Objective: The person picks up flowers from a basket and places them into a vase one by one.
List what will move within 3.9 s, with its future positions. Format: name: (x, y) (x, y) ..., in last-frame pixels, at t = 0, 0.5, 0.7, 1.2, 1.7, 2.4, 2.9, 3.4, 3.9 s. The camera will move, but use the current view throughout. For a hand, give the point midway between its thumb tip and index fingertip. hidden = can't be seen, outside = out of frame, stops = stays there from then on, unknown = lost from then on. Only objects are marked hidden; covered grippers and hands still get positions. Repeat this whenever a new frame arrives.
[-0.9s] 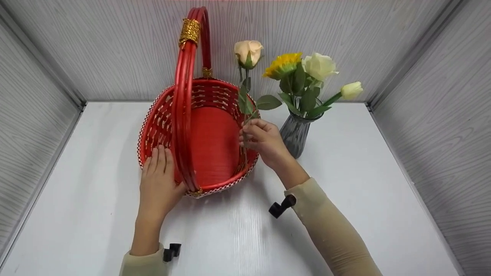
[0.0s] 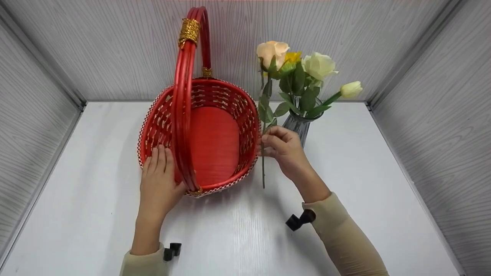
peach rose with leafy stem: (265, 107) (286, 103) (303, 96) (334, 82) (366, 79) (391, 79) (379, 77) (349, 67) (349, 64)
right hand: (260, 135) (274, 132) (285, 125) (308, 110) (332, 100) (349, 90) (338, 90) (322, 91) (321, 90)

